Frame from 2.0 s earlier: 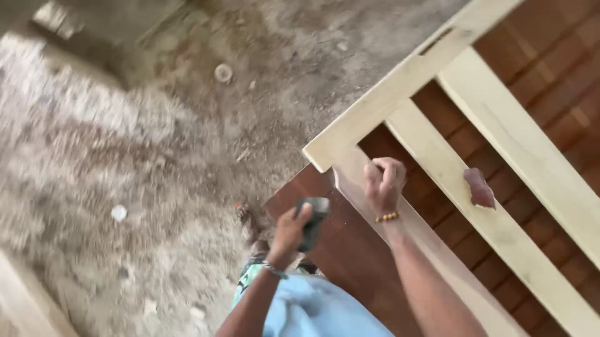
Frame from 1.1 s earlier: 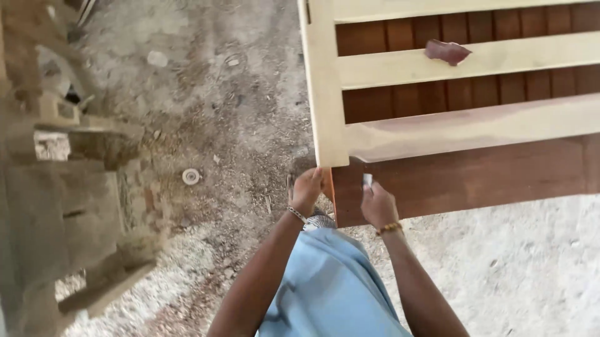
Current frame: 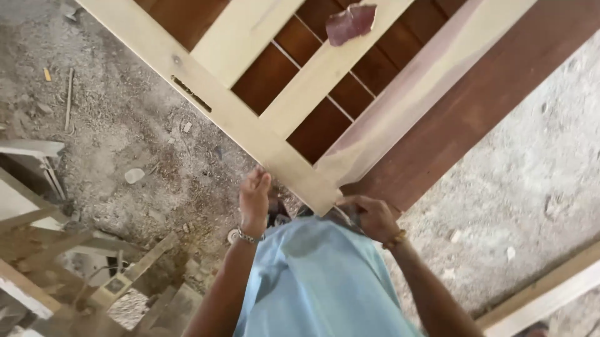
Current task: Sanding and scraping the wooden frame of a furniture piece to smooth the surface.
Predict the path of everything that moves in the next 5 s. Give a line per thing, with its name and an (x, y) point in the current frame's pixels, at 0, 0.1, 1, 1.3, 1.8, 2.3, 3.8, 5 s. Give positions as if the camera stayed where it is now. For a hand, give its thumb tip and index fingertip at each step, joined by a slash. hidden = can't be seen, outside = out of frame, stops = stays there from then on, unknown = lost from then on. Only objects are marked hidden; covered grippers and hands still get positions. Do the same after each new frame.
dark metal scraper blade: (347, 217) (347, 202) (298, 152) (309, 129) (328, 124) (307, 154) (322, 193) (255, 91)
left hand: (268, 174)/(268, 171) (254, 167)/(250, 162) (277, 132)/(283, 117) (304, 121)/(303, 129) (324, 102)/(325, 96) outside (222, 6)/outside (217, 3)/outside
right hand: (349, 204)/(341, 195) (351, 213)/(343, 208) (303, 154)/(306, 155) (309, 141)/(319, 134) (320, 133)/(326, 126) (310, 166)/(310, 158) (319, 187)/(317, 186) (248, 95)/(256, 101)

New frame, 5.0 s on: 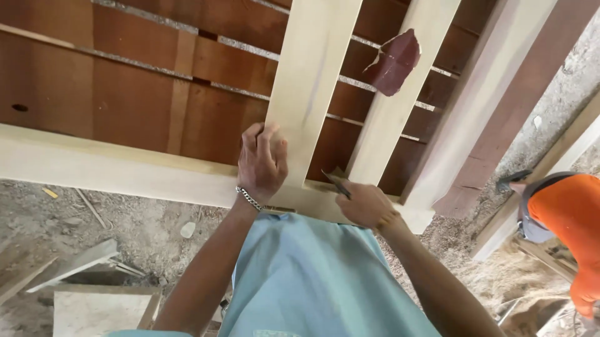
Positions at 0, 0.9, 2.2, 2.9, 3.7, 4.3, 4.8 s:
dark metal scraper blade: (338, 183) (315, 194) (339, 192) (260, 174) outside (91, 19) (91, 19)
maroon piece of sandpaper: (395, 63) (395, 63) (395, 63) (395, 63) (395, 63) (395, 63) (217, 93)
left hand: (283, 142)/(274, 126) (281, 144)/(274, 128) (256, 159)/(246, 141) (62, 152)/(56, 145) outside outside outside
right hand: (341, 197)/(339, 187) (309, 189)/(310, 194) (330, 211)/(331, 199) (253, 186)/(267, 194) outside (309, 87)/(313, 82) (159, 7)/outside

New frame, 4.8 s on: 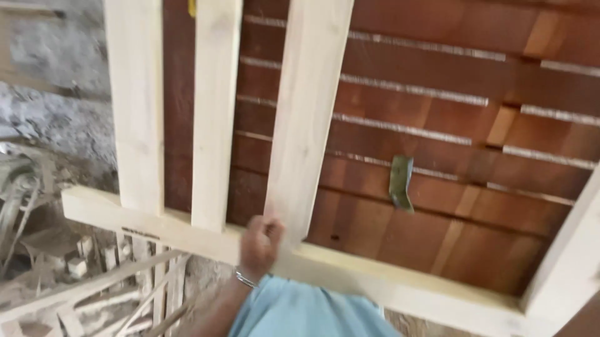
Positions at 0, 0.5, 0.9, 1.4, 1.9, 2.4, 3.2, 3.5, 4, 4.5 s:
maroon piece of sandpaper: (491, 230) (330, 247) (277, 282) (272, 277) (318, 255) (315, 262) (320, 254) (313, 259) (312, 243) (329, 253)
left hand: (281, 225)/(277, 220) (321, 262)/(329, 245) (246, 289)/(273, 298) (283, 303)/(281, 301) (315, 275)/(324, 271) (308, 280)/(313, 271) (297, 275)/(291, 262) (291, 284)/(298, 266) (230, 208)/(242, 206) (213, 146)/(203, 126)
right hand: (531, 209)/(537, 185) (335, 281)/(340, 253) (273, 312)/(277, 303) (282, 316)/(297, 311) (419, 286)/(415, 286) (419, 287)/(414, 293) (400, 280)/(400, 286) (312, 280)/(317, 258) (277, 259)/(298, 245) (272, 247)/(283, 248)

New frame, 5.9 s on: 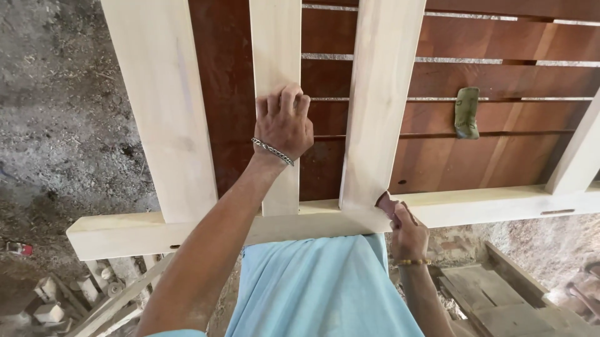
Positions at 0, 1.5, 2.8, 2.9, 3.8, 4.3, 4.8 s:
maroon piece of sandpaper: (388, 207) (407, 218) (384, 210) (385, 194) (388, 203) (386, 187) (384, 199)
left hand: (300, 115)/(303, 101) (396, 192)/(379, 183) (327, 91)/(319, 88) (326, 94)/(318, 91) (324, 94)/(317, 95) (323, 87)/(315, 89) (323, 102)/(317, 100)
right hand: (399, 209)/(396, 211) (397, 224)/(406, 194) (376, 203)/(378, 193) (376, 195)/(369, 200) (379, 207)/(376, 197) (379, 197)/(373, 203) (382, 214)/(374, 221)

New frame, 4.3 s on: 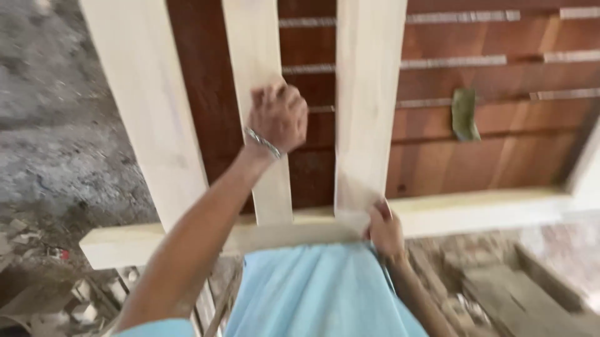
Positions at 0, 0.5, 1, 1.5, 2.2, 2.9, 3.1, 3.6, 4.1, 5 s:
maroon piece of sandpaper: (382, 209) (383, 221) (380, 222) (382, 224) (381, 219) (381, 226) (379, 224) (380, 214) (381, 220) (384, 210)
left hand: (307, 114)/(300, 116) (308, 127)/(303, 126) (310, 126)/(301, 120) (316, 153)/(287, 154) (313, 145)/(288, 148) (316, 149)/(290, 152) (316, 148)/(289, 153) (308, 142)/(282, 152) (313, 146)/(288, 154) (310, 136)/(287, 143)
right hand: (375, 220)/(369, 226) (380, 237)/(373, 244) (372, 226)/(370, 230) (373, 229)/(368, 234) (372, 229)/(364, 238) (373, 236)/(367, 249) (374, 239)/(364, 249) (374, 249)/(375, 236) (374, 230)/(373, 230) (377, 221)/(376, 215)

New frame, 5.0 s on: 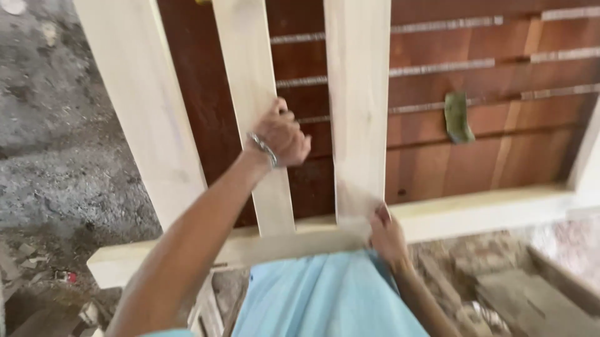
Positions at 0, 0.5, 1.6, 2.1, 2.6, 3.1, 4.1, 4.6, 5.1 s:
maroon piece of sandpaper: (382, 213) (383, 222) (381, 237) (385, 240) (385, 241) (384, 239) (380, 234) stops
right hand: (376, 226)/(375, 219) (377, 239)/(374, 244) (378, 228)/(376, 230) (378, 229)/(376, 224) (383, 231)/(382, 227) (375, 232)/(372, 236) (370, 235)/(365, 241) (371, 233)/(368, 237) (372, 232)/(368, 244)

